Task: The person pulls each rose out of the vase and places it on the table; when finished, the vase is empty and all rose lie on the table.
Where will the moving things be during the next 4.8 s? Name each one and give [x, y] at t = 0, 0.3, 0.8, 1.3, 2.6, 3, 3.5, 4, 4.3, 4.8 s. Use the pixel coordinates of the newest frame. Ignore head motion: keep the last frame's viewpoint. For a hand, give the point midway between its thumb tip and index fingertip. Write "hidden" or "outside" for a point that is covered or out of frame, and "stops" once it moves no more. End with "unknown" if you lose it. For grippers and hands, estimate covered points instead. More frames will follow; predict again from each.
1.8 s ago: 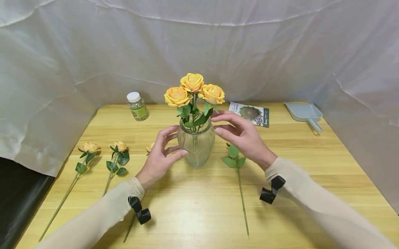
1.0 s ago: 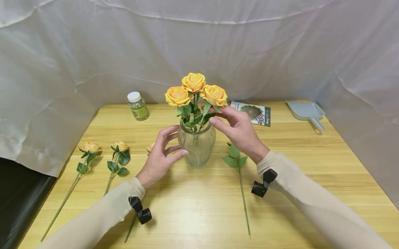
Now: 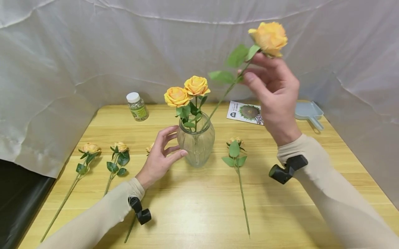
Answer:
yellow rose: [269, 39] [316, 23] [338, 31] [303, 84] [265, 141] stops
right hand: [249, 67] [286, 51] [318, 61] [298, 103] [265, 153] [269, 151] [272, 127] [247, 115] [226, 115] [206, 111]

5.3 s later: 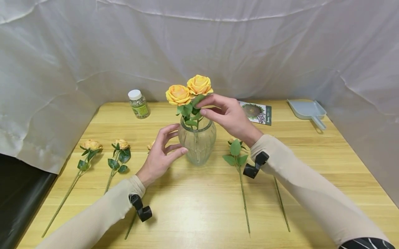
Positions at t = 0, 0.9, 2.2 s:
yellow rose: [199, 86] [222, 49] [374, 12]
right hand: [200, 110] [217, 78] [364, 31]

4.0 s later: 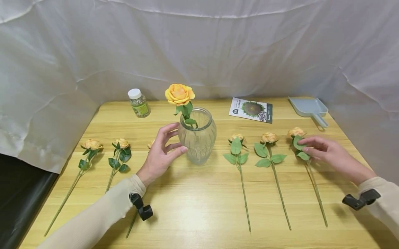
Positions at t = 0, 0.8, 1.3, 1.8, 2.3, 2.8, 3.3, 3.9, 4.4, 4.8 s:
yellow rose: [180, 94] [180, 94] [180, 94] [180, 94] [180, 94] [180, 94] [180, 99] [177, 102] [193, 71] [213, 42]
right hand: [302, 146] [310, 140] [306, 116] [273, 102] [238, 98] [207, 107] [195, 116] [193, 119] [199, 100] [210, 80]

